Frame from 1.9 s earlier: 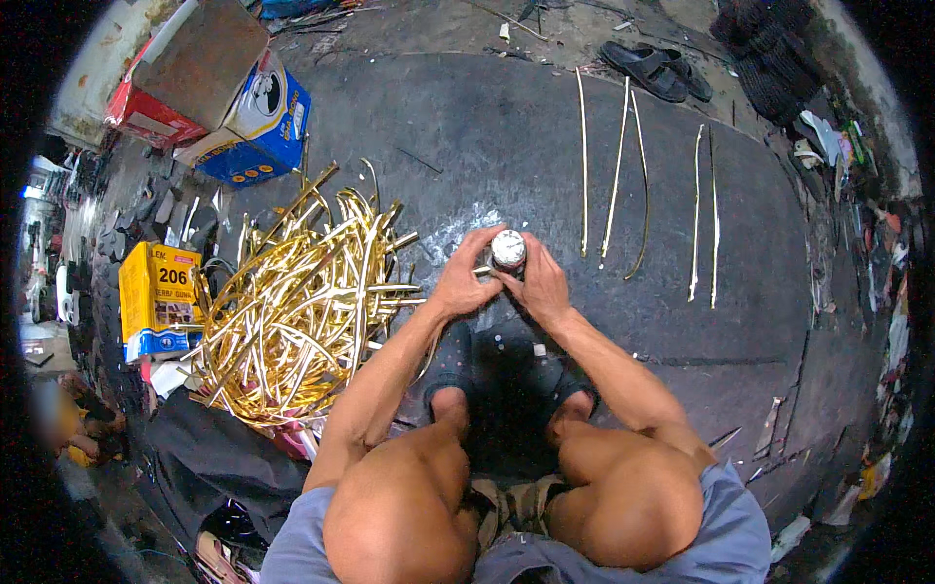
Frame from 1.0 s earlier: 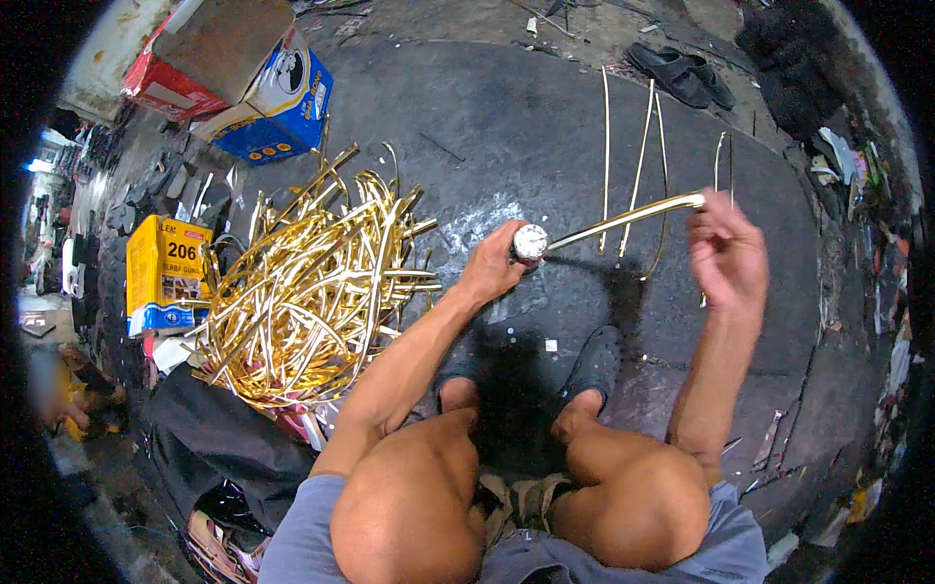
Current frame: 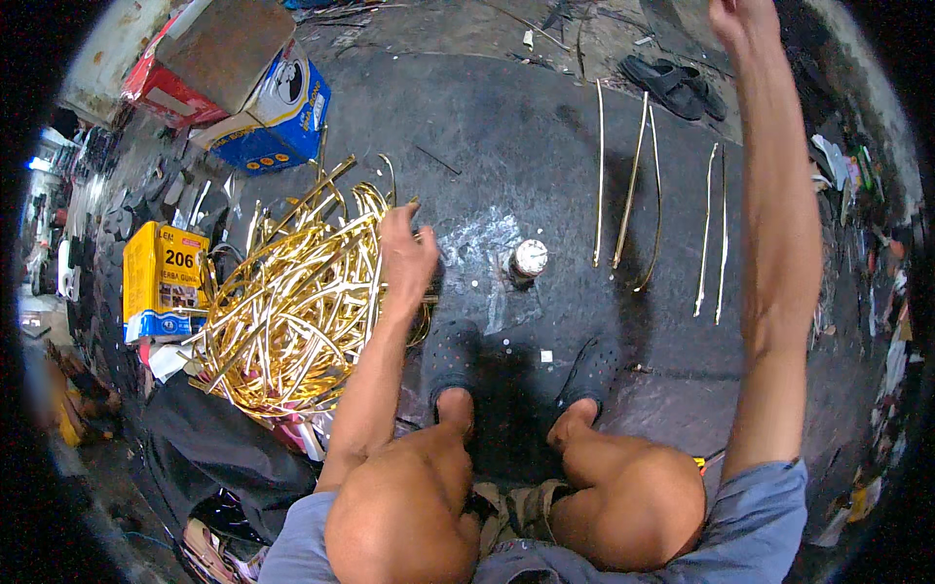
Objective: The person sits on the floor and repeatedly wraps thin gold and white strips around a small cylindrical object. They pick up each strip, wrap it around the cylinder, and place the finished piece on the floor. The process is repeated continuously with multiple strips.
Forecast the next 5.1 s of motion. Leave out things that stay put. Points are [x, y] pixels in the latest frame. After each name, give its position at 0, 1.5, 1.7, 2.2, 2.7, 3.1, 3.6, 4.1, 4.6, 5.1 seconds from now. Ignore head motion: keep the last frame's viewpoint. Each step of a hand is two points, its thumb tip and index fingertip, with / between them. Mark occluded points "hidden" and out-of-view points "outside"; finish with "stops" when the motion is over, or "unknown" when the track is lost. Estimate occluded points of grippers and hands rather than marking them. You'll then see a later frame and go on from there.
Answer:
small cylindrical bottle with white top: [527, 260] [576, 244] [590, 239] [520, 259] [514, 261] [516, 264] [521, 263] [519, 265] [519, 265] [559, 236]
thin gold strip: hidden [476, 291] [452, 285] [428, 302] [419, 315] [549, 251] [649, 145] [560, 143] [513, 145] [518, 153]
thin gold strip: hidden hidden hidden hidden hidden hidden hidden hidden [354, 262] [462, 307]
left hand: [423, 228]/[415, 208] [478, 295]/[512, 270] [485, 272]/[491, 268] [510, 281]/[512, 240] [520, 276]/[519, 244] [516, 277]/[518, 246] [520, 273]/[522, 245] [374, 244]/[358, 250] [367, 249]/[359, 246] [481, 267]/[486, 252]
right hand: outside [565, 248]/[595, 232] [572, 244]/[602, 229] [516, 278]/[535, 242] [532, 261]/[537, 259] [647, 216]/[641, 216] [777, 86]/[753, 69] outside [541, 245]/[549, 244] [542, 244]/[568, 229]

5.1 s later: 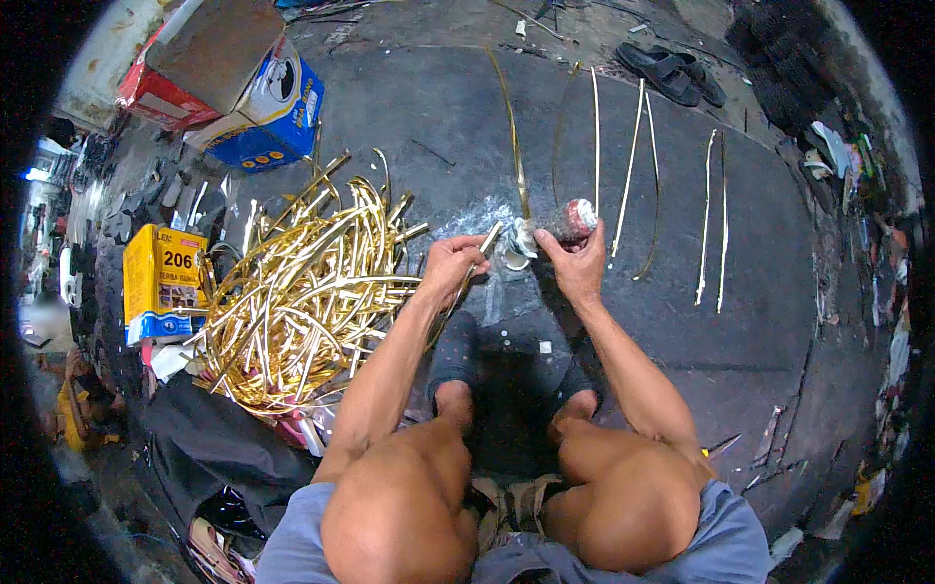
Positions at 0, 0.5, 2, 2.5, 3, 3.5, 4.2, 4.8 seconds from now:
small cylindrical bottle with white top: [561, 225] [589, 231] [519, 250] [509, 252] [509, 252] [510, 253] [557, 229] [516, 246]
thin gold strip: [457, 295] [433, 282] [615, 218] [733, 98] [772, 236] stops
thin gold strip: hidden hidden hidden hidden hidden [487, 244] [474, 292] [420, 289]
left hand: [483, 256]/[488, 241] [494, 273]/[498, 264] [521, 264]/[522, 235] [452, 254]/[445, 223] [373, 262]/[371, 251] [458, 243]/[460, 231] [474, 284]/[498, 260] [483, 262]/[490, 256]
right hand: [543, 232]/[570, 218] [569, 239]/[602, 228] [743, 189]/[732, 181] [857, 81]/[856, 88] [776, 314]/[772, 312] [511, 278]/[531, 229] [537, 240]/[568, 220] [509, 266]/[530, 228]

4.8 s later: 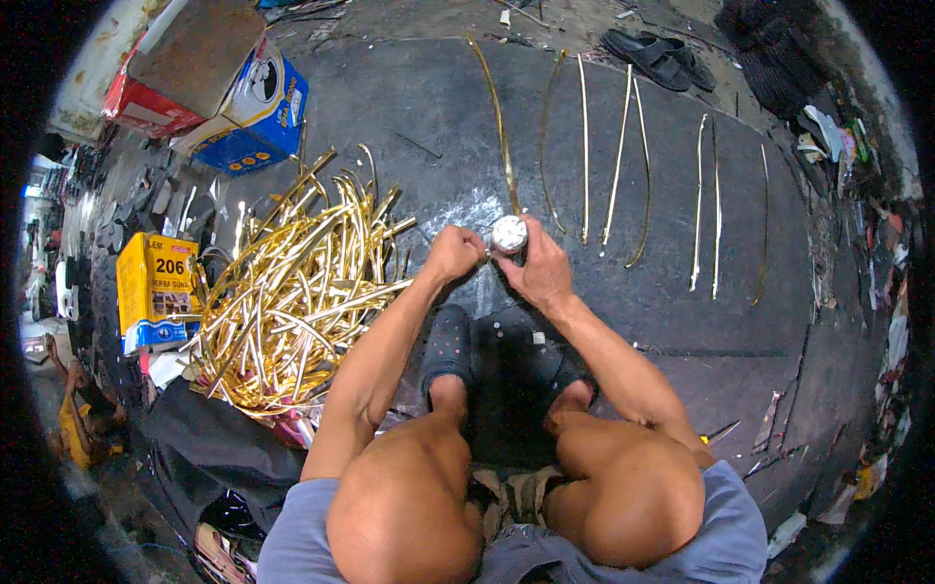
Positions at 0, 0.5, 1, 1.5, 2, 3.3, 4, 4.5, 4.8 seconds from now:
small cylindrical bottle with white top: [508, 237] [503, 241] [513, 238] [508, 237] [485, 243] [507, 220] [535, 226] [508, 234] [513, 234]
thin gold strip: [409, 283] [414, 284] [434, 279] [701, 135] [818, 138] [745, 206] stops
thin gold strip: hidden hidden hidden hidden hidden [439, 288] [416, 280] [421, 283] [420, 286]
left hand: [476, 253]/[483, 247] [507, 256]/[505, 223] [510, 254]/[509, 224] [509, 255]/[509, 219] [298, 258]/[289, 236] [456, 266]/[473, 244] [478, 256]/[480, 258] [514, 254]/[507, 220] [516, 252]/[512, 224]
right hand: [501, 257]/[521, 218] [531, 249]/[540, 227] [555, 226]/[573, 218] [867, 154]/[862, 134] [838, 216]/[836, 211] [486, 236]/[517, 210] [515, 241]/[543, 215] [534, 248]/[541, 223] [533, 234]/[548, 225]

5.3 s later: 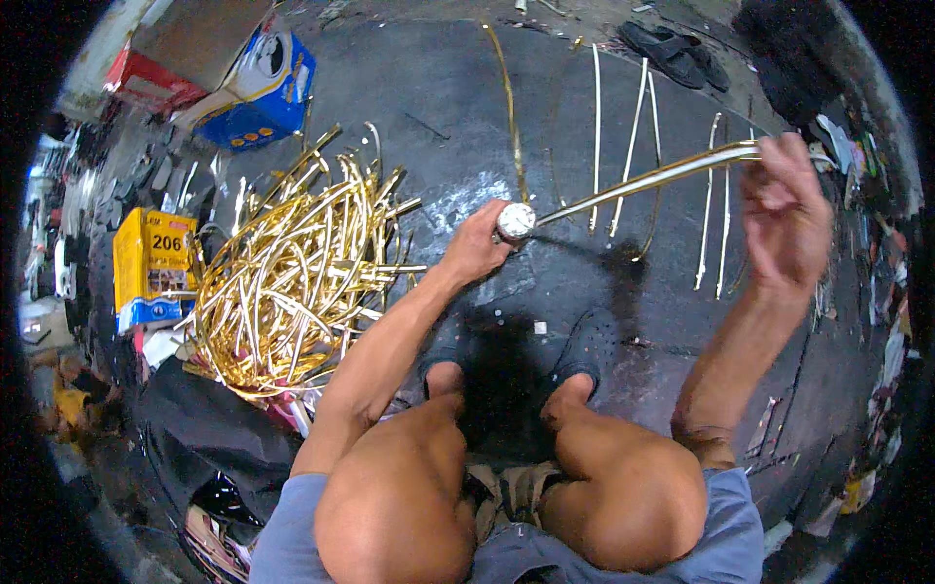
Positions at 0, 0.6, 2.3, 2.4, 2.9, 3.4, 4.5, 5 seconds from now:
small cylindrical bottle with white top: [516, 222] [527, 225] [555, 220] [558, 221] [585, 174] [552, 202] [516, 223] [518, 227]
thin gold strip: [643, 180] hidden [435, 90] stops
thin gold strip: hidden hidden [397, 183] [401, 183] [440, 234] [445, 267] [419, 265] [446, 260]
left hand: [511, 241]/[511, 208] [504, 233]/[514, 200] [402, 167]/[404, 167] [402, 167]/[404, 167] [463, 222]/[474, 192] [460, 264]/[489, 231] [519, 244]/[511, 206] [518, 240]/[514, 211]

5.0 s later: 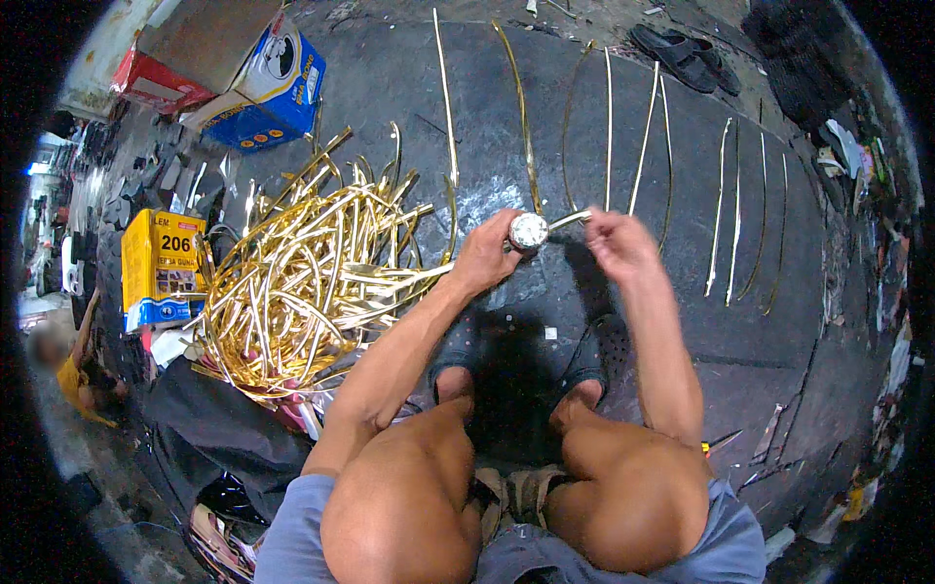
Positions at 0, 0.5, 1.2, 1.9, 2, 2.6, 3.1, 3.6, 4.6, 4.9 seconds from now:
small cylindrical bottle with white top: [527, 232] [535, 232] [521, 238] [558, 198] [542, 200] [567, 207] [523, 229] stops
thin gold strip: [456, 266] [664, 132] [531, 68] [549, 106] stops
thin gold strip: hidden hidden [432, 227] [467, 266] [462, 277] [436, 265] [428, 277] [440, 273] [719, 48] [705, 185]
left hand: [527, 245]/[524, 216] [526, 249]/[527, 215] [444, 217]/[439, 214] [486, 243]/[492, 220] [490, 246]/[500, 222] [490, 244]/[498, 247] [526, 251]/[520, 209] [526, 243]/[523, 213] [453, 214]/[453, 185] [380, 194]/[376, 189]

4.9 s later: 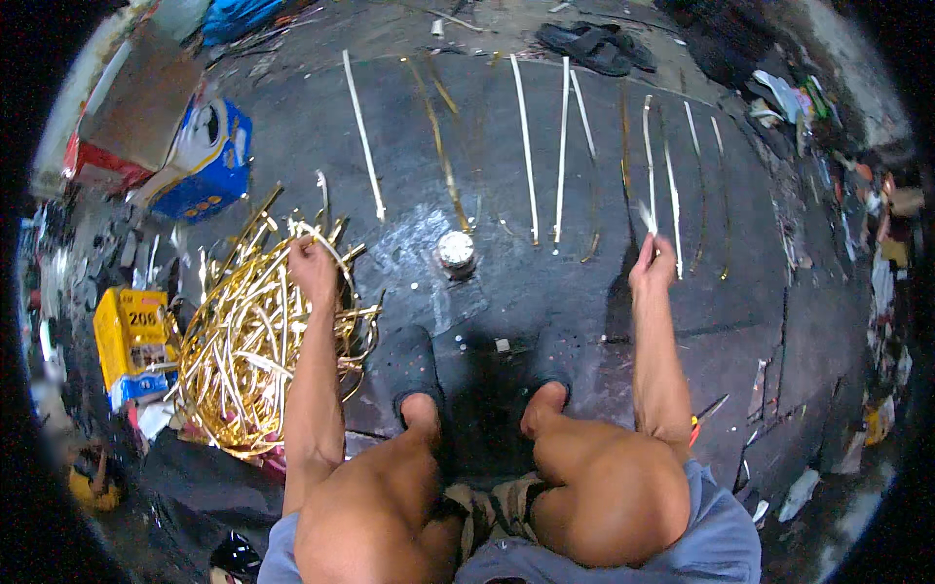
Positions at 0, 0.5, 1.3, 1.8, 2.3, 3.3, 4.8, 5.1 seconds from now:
small cylindrical bottle with white top: [456, 253] [454, 256] [526, 217] [457, 251] [449, 255] [457, 256] [443, 253] [458, 238]
thin gold strip: [628, 168] [596, 184] stops
thin gold strip: [336, 260] [361, 257] [372, 308] [377, 310] [379, 311] hidden [349, 129] [349, 129]
thin gold strip: hidden hidden hidden hidden hidden hidden [121, 354] [106, 281]
tangled pile of gold strips: [266, 336] [266, 336] [266, 336] [266, 336] [266, 336] [266, 336] [220, 331] [244, 321]
left hand: [312, 244]/[309, 239] [354, 233]/[351, 231] [434, 274]/[440, 263] [448, 265]/[439, 232] [459, 271]/[446, 240] [430, 270]/[418, 241] [66, 312]/[72, 311] [43, 239]/[41, 231]
right hand: [659, 231]/[655, 227] [453, 280]/[465, 230] [506, 225]/[534, 217] [460, 269]/[468, 233] [468, 250]/[478, 240] unknown

